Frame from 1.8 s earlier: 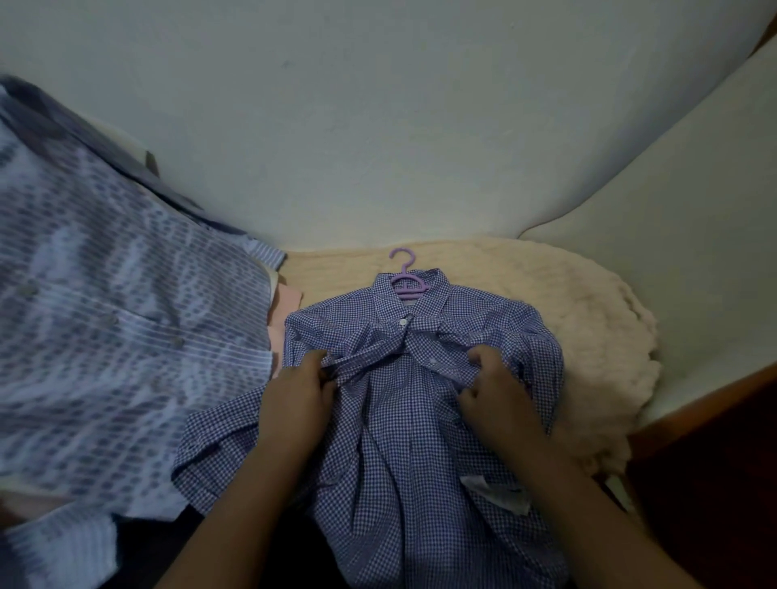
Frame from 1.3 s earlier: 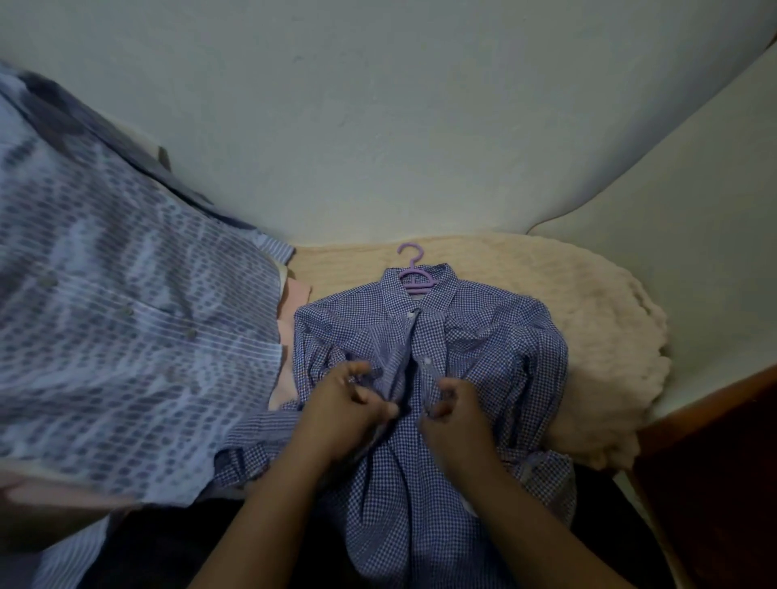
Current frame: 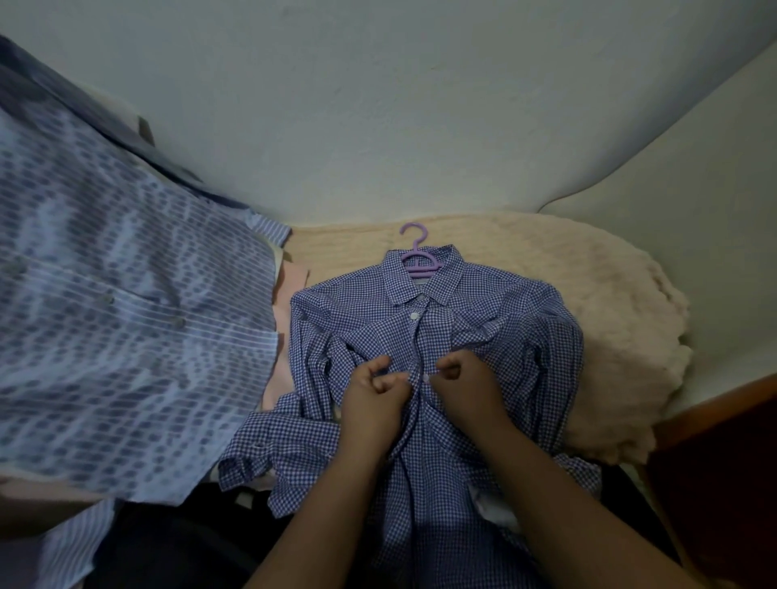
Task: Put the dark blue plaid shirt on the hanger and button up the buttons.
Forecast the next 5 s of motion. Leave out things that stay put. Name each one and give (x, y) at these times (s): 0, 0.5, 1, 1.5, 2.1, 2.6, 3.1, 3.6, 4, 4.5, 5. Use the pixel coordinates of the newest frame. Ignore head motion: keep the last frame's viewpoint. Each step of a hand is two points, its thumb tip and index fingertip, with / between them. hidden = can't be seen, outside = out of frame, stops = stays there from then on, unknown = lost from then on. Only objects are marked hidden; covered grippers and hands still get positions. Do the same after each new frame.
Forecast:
dark blue plaid shirt: (422, 407) (422, 405) (430, 410) (431, 410) (431, 413) (429, 410) (431, 380) (441, 383) (439, 385) (436, 392) (436, 400)
left hand: (405, 375)/(392, 356) (413, 371)/(391, 354) (422, 374)/(405, 357) (416, 371)/(412, 357) (430, 379)/(412, 366) (417, 375)/(407, 359) (418, 306)/(414, 297) (444, 322)/(426, 302) (436, 340)/(433, 328) (428, 336)/(428, 332) (428, 340)/(430, 327)
right hand: (428, 372)/(436, 360) (430, 372)/(439, 357) (438, 375)/(452, 365) (439, 374)/(452, 373) (437, 374)/(428, 366) (441, 362)/(429, 355) (439, 291)/(438, 262) (457, 331)/(463, 319) (445, 334)/(453, 324) (446, 332)/(449, 323) (448, 339)/(455, 338)

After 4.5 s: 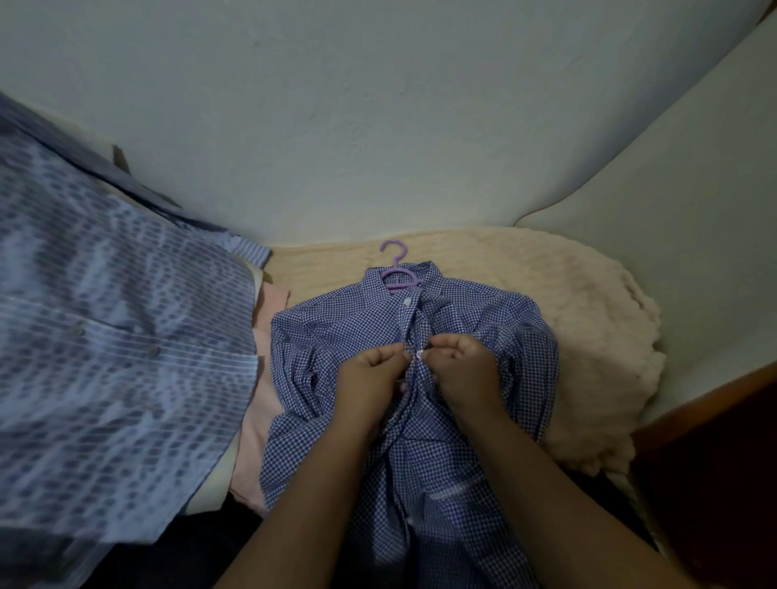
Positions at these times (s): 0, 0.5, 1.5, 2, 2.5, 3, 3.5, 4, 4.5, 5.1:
dark blue plaid shirt: (416, 410) (415, 419) (414, 416) (417, 426) stops
left hand: (406, 354)/(407, 350) (405, 358)/(407, 345) (402, 384)/(386, 363) (394, 407)/(384, 390) (414, 439)/(404, 409) (420, 443)/(406, 416) (420, 457)/(410, 428) (427, 460)/(410, 422) (434, 455)/(409, 413) (428, 450)/(411, 409)
right hand: (424, 349)/(427, 340) (426, 356)/(432, 355) (440, 371)/(433, 345) (450, 415)/(454, 389) (441, 439)/(467, 417) (446, 443)/(459, 414) (442, 462)/(471, 417) (443, 449)/(464, 409) (435, 441)/(467, 397) (433, 445)/(469, 366)

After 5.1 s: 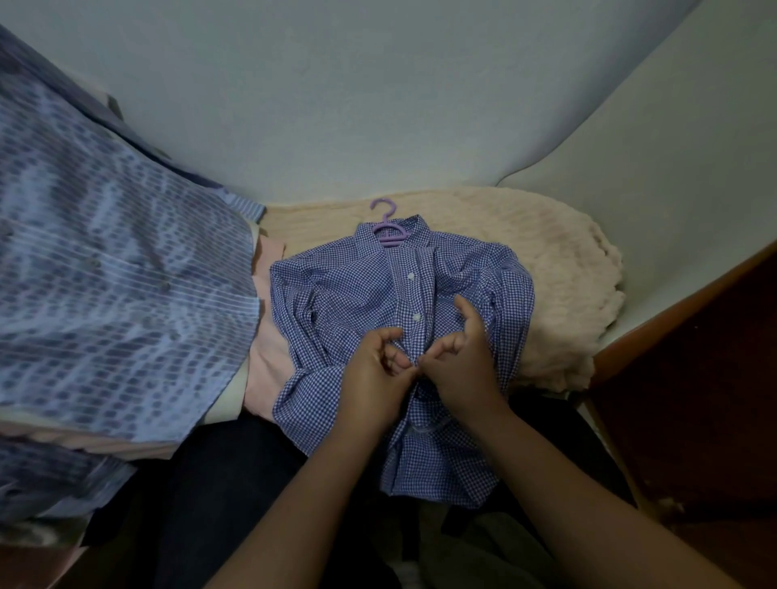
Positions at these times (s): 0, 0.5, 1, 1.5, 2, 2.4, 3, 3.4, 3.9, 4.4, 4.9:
dark blue plaid shirt: (413, 342) (413, 339) (412, 336) (410, 340) (413, 319) (423, 320) (418, 330) stops
left hand: (418, 364)/(403, 330) (426, 357)/(404, 330) (408, 351)/(397, 326) (399, 351)/(361, 311) (396, 283)/(371, 250) (416, 336)/(414, 300) (395, 313)/(382, 283) (424, 335)/(406, 305) (419, 343)/(398, 316) (431, 358)/(399, 316) (437, 368)/(400, 316)
right hand: (422, 360)/(454, 293) (423, 349)/(454, 320) (421, 353)/(450, 324) (427, 330)/(442, 314) (431, 262)/(439, 249) (454, 321)/(458, 298) (438, 334)/(443, 316) (432, 336)/(444, 312) (436, 355)/(472, 324) (441, 346)/(455, 305) (441, 351)/(472, 323)

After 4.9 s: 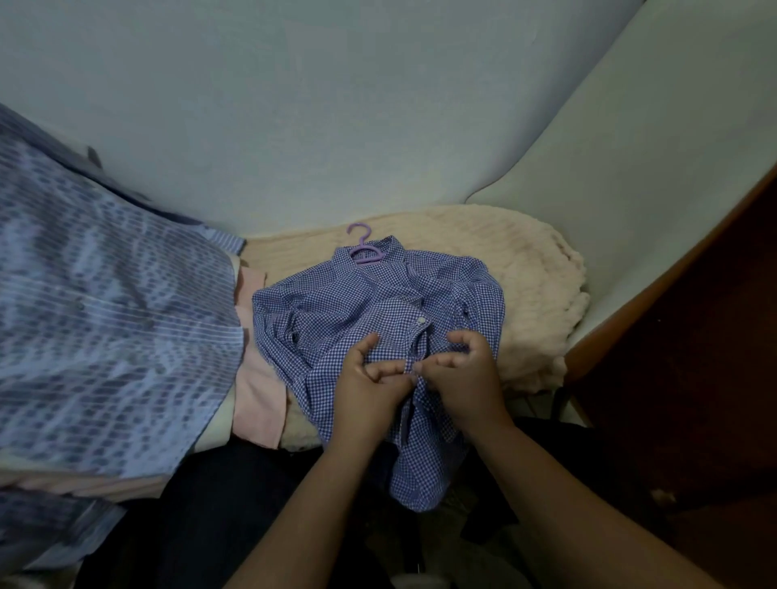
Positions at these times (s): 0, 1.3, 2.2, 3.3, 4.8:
dark blue plaid shirt: (396, 346) (395, 345) (375, 314) (388, 288) (395, 354)
purple plastic hanger: (364, 247) (364, 247) (362, 244) (346, 120) (376, 243)
left hand: (415, 379)/(377, 333) (386, 348)/(369, 334) (376, 261)/(363, 245) (366, 178)/(338, 112) (351, 255)/(346, 258)
right hand: (417, 362)/(444, 333) (414, 348)/(423, 337) (372, 240)/(376, 231) (404, 100)/(412, 82) (390, 244)/(402, 218)

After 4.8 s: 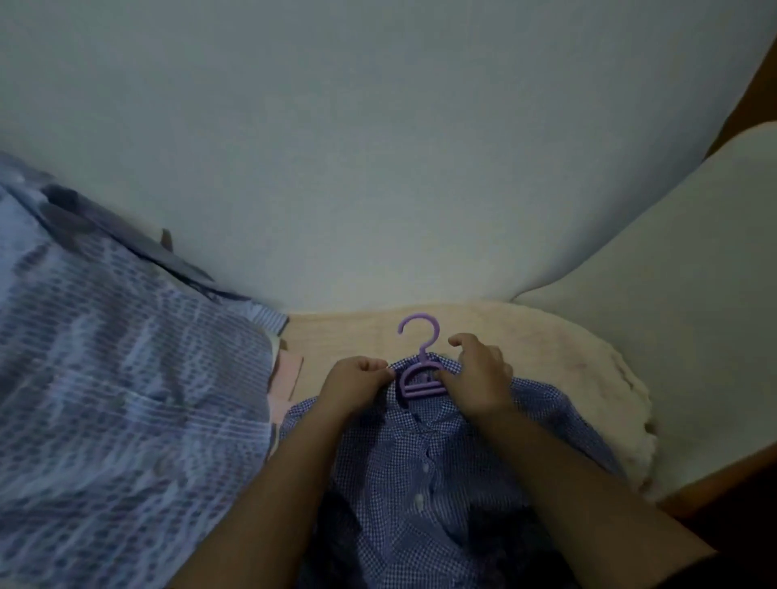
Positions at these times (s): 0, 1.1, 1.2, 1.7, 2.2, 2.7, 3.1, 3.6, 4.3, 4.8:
dark blue plaid shirt: (431, 498) (434, 494) (435, 495) (436, 498) (433, 497) (441, 492) (437, 481) (441, 380) (378, 196) (401, 172)
purple plastic hanger: (422, 364) (424, 354) (425, 354) (429, 358) (421, 369) (424, 365) (424, 348) (439, 207) hidden outside
left hand: (395, 374)/(389, 378) (391, 383)/(413, 369) (390, 386)/(413, 370) (380, 365)/(393, 348) (379, 386)/(369, 378) (432, 400)/(417, 363) (427, 386)/(413, 350) (436, 266)/(417, 208) outside outside
right hand: (436, 364)/(451, 336) (458, 379)/(437, 371) (456, 373)/(441, 369) (483, 371)/(472, 353) (461, 382)/(459, 362) (469, 373)/(465, 364) (463, 357)/(465, 348) (513, 234)/(503, 235) outside outside

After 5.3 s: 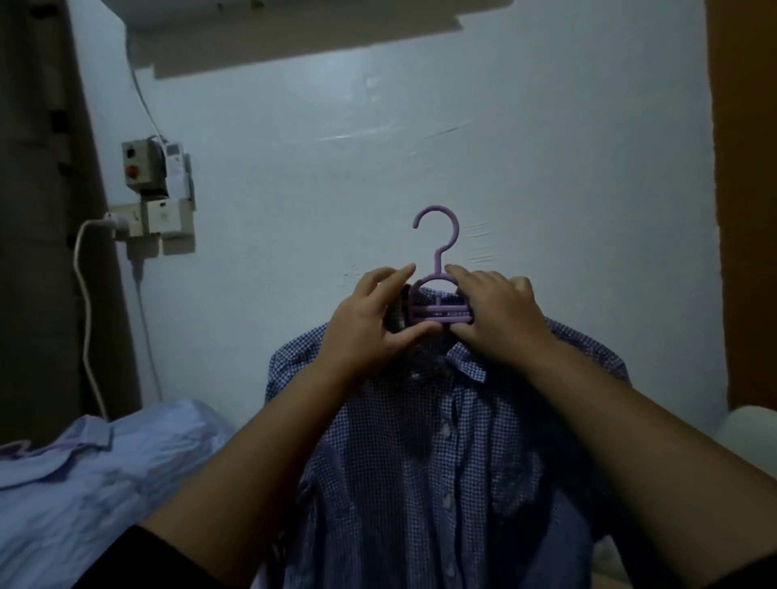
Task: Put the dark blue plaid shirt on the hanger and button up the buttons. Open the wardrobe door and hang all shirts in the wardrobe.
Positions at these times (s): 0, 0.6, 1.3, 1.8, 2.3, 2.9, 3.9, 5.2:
dark blue plaid shirt: (443, 474) (429, 460) (357, 466) (229, 457) (107, 544) (158, 530) (158, 530) hidden
purple plastic hanger: (438, 279) (425, 274) (345, 286) (145, 289) outside outside hidden hidden
left hand: (434, 323)/(412, 265) (302, 334)/(303, 313) (277, 390)/(254, 319) (118, 392)/(57, 345) (6, 486)/outside (90, 464)/(52, 438) (483, 475)/(453, 423) unknown
right hand: (447, 315)/(447, 258) (423, 320)/(426, 267) (351, 324)/(353, 274) (209, 374)/(243, 333) (88, 463)/(130, 422) (133, 471)/(173, 426) (511, 467)/(534, 430) unknown

